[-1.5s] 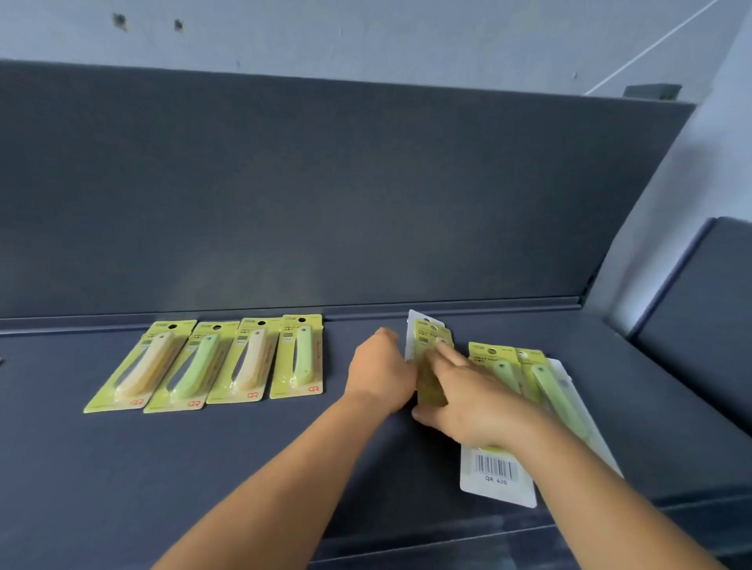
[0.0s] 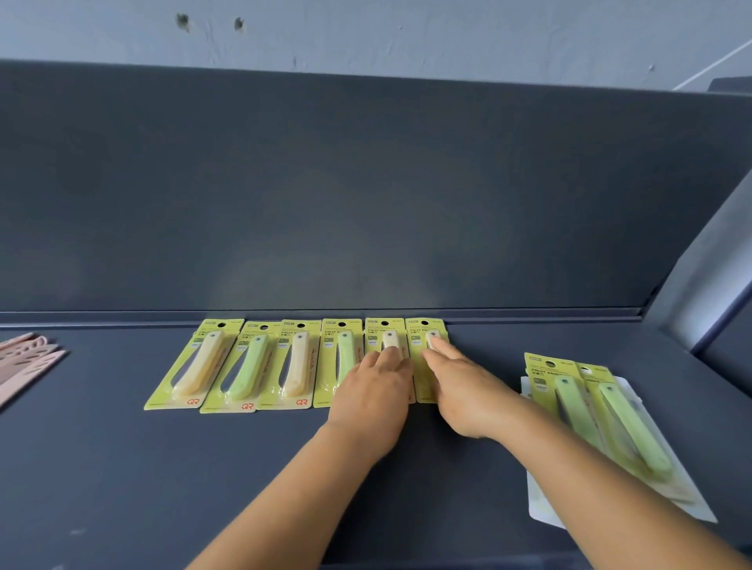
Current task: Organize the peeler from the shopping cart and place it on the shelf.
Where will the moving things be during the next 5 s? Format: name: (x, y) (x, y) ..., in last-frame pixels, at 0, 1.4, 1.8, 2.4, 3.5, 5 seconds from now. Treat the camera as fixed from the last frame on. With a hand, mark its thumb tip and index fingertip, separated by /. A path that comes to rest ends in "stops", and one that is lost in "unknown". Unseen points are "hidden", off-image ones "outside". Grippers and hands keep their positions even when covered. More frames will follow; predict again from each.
cream peeler in yellow-green pack: (387, 356) (404, 363) stops
cream peeler in yellow-green pack: (428, 354) (454, 362) stops
cream peeler in yellow-green pack: (543, 494) (554, 452) (528, 416) (489, 371) (478, 356) (471, 357)
green peeler in yellow-green pack: (569, 405) (585, 399) (586, 422) (570, 423) (529, 366) (518, 350)
green peeler in yellow-green pack: hidden hidden (611, 381) (588, 369) (589, 363) (549, 349)
left hand: (392, 386)/(411, 355) (606, 462)/(537, 381) (536, 407)/(522, 404) (532, 391)/(521, 376) (513, 399)/(497, 350) (533, 380)/(526, 344)
right hand: (449, 384)/(421, 339) (584, 411)/(572, 363) (613, 404)/(592, 369) (609, 408)/(570, 365) (539, 384)/(521, 349) (581, 388)/(546, 346)

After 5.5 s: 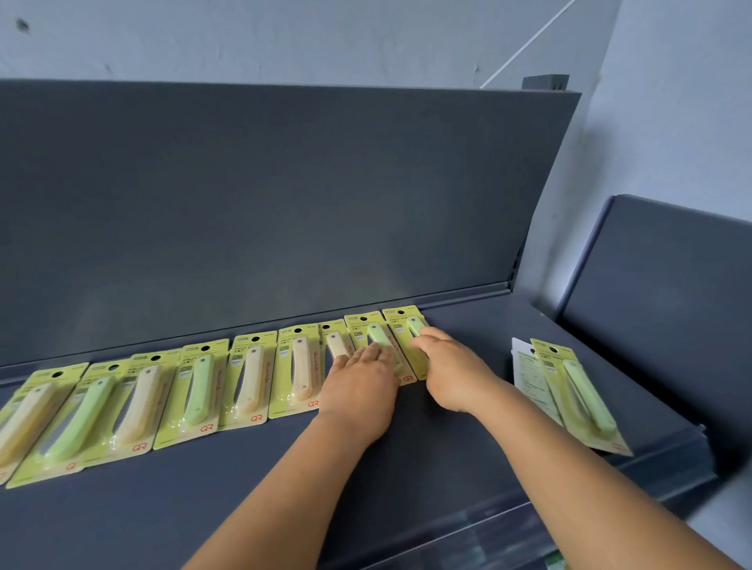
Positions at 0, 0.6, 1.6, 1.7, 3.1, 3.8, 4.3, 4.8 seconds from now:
green peeler in yellow-green pack: (531, 376) (557, 388) (483, 338) (471, 331) (462, 332) stops
green peeler in yellow-green pack: (584, 396) (579, 376) (529, 342) (513, 336) (485, 311) (500, 325) stops
left hand: (394, 367)/(390, 339) (546, 404)/(525, 380) (516, 376)/(498, 332) (507, 367)/(490, 327) (452, 357)/(419, 309) (402, 361)/(375, 316) (316, 382)/(311, 340) (315, 385)/(304, 341)
right hand: (440, 369)/(411, 341) (570, 407)/(552, 364) (531, 356)/(518, 326) (519, 351)/(505, 322) (467, 334)/(455, 300) (399, 354)/(383, 314) (325, 386)/(322, 342) (333, 385)/(331, 349)

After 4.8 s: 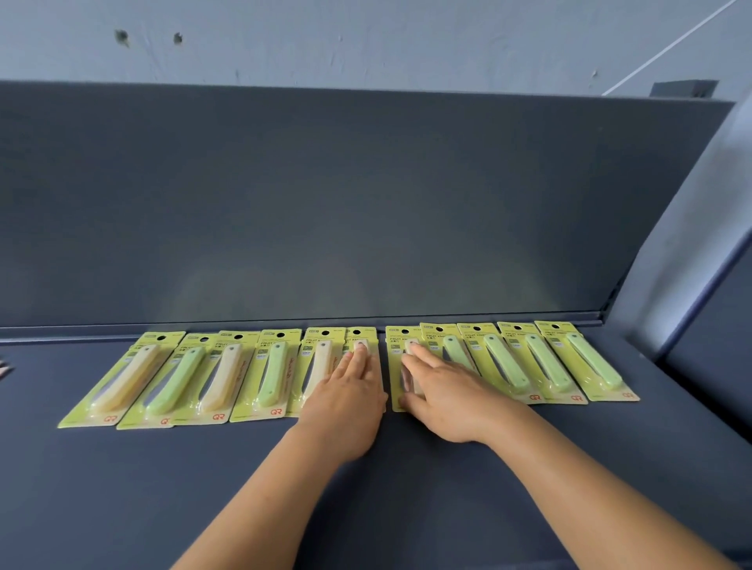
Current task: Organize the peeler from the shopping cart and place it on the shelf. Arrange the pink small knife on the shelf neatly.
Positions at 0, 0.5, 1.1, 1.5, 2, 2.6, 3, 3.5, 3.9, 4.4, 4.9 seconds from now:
cream peeler in yellow-green pack: (405, 363) (409, 368) (389, 374) (389, 374) hidden hidden hidden hidden hidden hidden hidden
left hand: (379, 389)/(373, 343) (389, 383)/(385, 340) (419, 393)/(417, 351) (363, 369)/(361, 317) outside outside outside outside outside outside outside
right hand: (398, 393)/(398, 355) (408, 382)/(405, 335) (427, 378)/(428, 341) (376, 340)/(381, 301) outside outside outside outside outside outside outside

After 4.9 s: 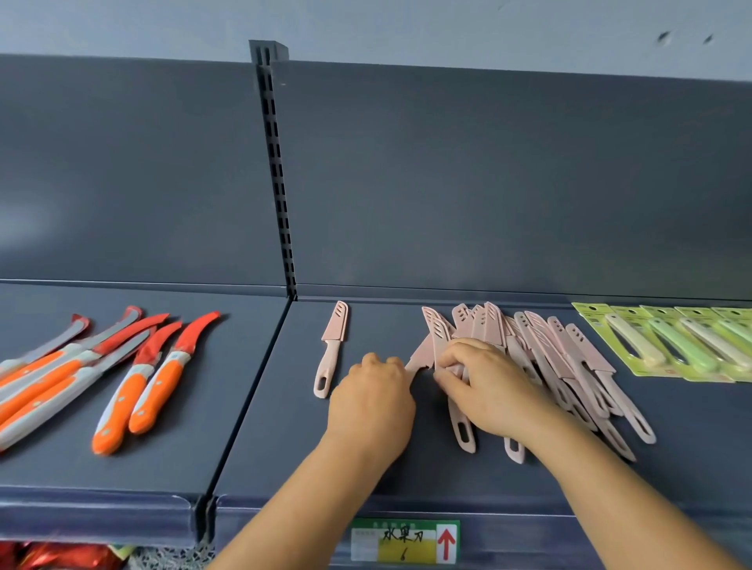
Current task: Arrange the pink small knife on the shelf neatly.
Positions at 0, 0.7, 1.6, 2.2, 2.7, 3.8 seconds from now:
small pink sheathed knife: (331, 348) (331, 348) (322, 335) stops
small pink sheathed knife: (418, 361) (365, 344) (348, 334) (350, 332) (335, 331) (336, 334)
left hand: (394, 374)/(390, 373) (328, 380)/(336, 374) (331, 362)/(337, 338) (325, 361)/(334, 328) (326, 355)/(338, 331) (345, 365)/(357, 342)
right hand: (433, 365)/(439, 371) (423, 351)/(432, 361) (339, 361)/(347, 338) (355, 355)/(361, 348) (335, 345)/(340, 360) (399, 372)/(374, 343)

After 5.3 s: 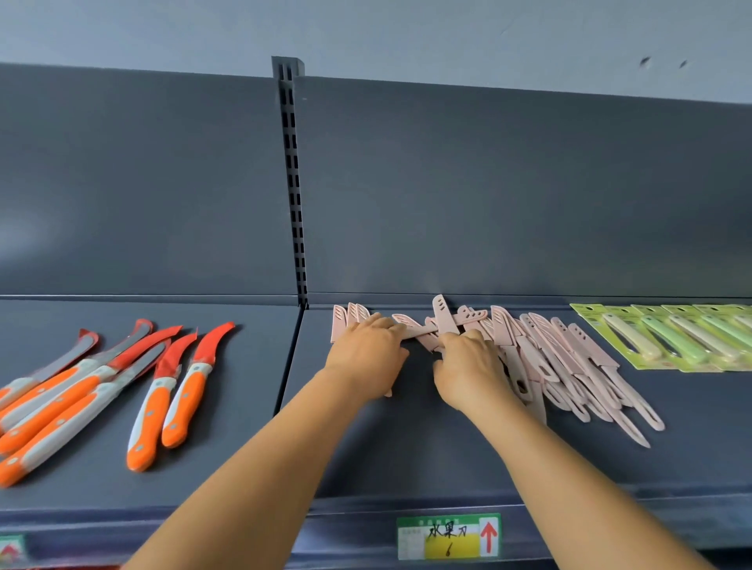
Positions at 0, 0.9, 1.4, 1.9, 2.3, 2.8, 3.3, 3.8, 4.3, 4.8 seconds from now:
small pink sheathed knife: (354, 319) (354, 319) (353, 331) (354, 335) stops
small pink sheathed knife: (411, 333) (385, 317) (374, 330) (362, 329) (362, 330) stops
small pink sheathed knife: (447, 326) (428, 314) (396, 332) (372, 336) stops
small pink sheathed knife: hidden (415, 320) (415, 320) (399, 323) (382, 332) stops
small pink sheathed knife: hidden hidden hidden hidden (420, 324) (420, 324) (420, 324) (425, 332) (422, 337) (398, 332)
left hand: (403, 342)/(404, 326) (373, 353)/(375, 332) (396, 356)/(384, 357) (396, 377)/(388, 347) (397, 379)/(397, 340) (394, 376)/(393, 338) (388, 378)/(392, 349) (399, 376)/(396, 334) (405, 371)/(407, 345) (401, 372)/(409, 346)
right hand: (444, 359)/(444, 344) (437, 344)/(427, 326) (410, 355)/(401, 359) (421, 332)/(401, 319) (405, 346)/(393, 348) (384, 351)/(379, 351) (388, 347)/(377, 332) (432, 341)/(425, 322) (446, 360)/(433, 355) (408, 343)/(418, 357)

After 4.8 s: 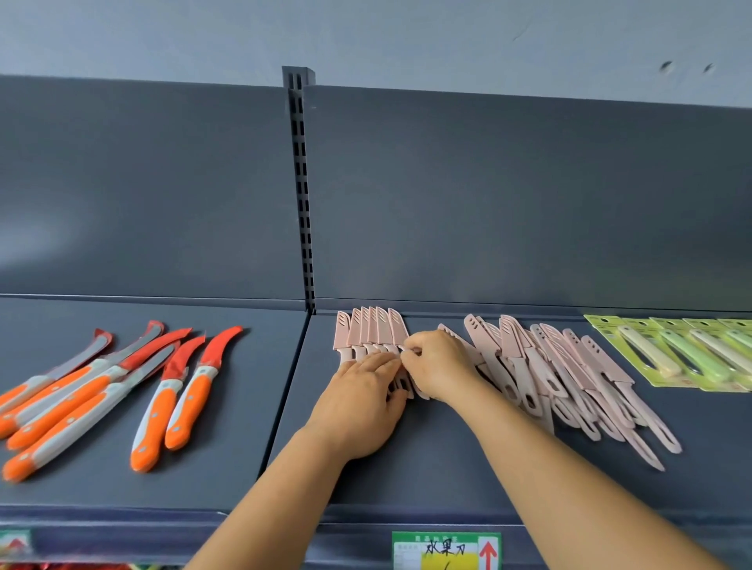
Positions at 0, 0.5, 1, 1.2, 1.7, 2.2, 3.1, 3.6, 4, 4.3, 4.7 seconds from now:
small pink sheathed knife: (458, 342) (461, 341) (449, 344) (446, 332) (408, 337) stops
small pink sheathed knife: (486, 350) (486, 350) (486, 350) (486, 350) (486, 350) (478, 321) (425, 341) stops
small pink sheathed knife: hidden hidden hidden hidden hidden hidden (489, 331) (489, 331) (496, 341) (468, 348) (449, 345)
left hand: (404, 382)/(413, 355) (438, 379)/(431, 356) (435, 378)/(431, 349) (434, 378)/(431, 348) (427, 374)/(430, 354) (437, 376)/(432, 353) (441, 386)/(436, 355) (442, 384)/(446, 350) (457, 387)/(457, 357) (453, 383)/(456, 353) (450, 379)/(457, 343)
right hand: (413, 352)/(422, 367) (474, 375)/(453, 340) (478, 371)/(458, 350) (464, 348)/(455, 341) (426, 335)/(410, 324) (477, 353)/(470, 333) (439, 350)/(429, 342) (442, 347)/(432, 348) (519, 375)/(501, 354) (481, 372)/(467, 363) (462, 360)/(457, 356)

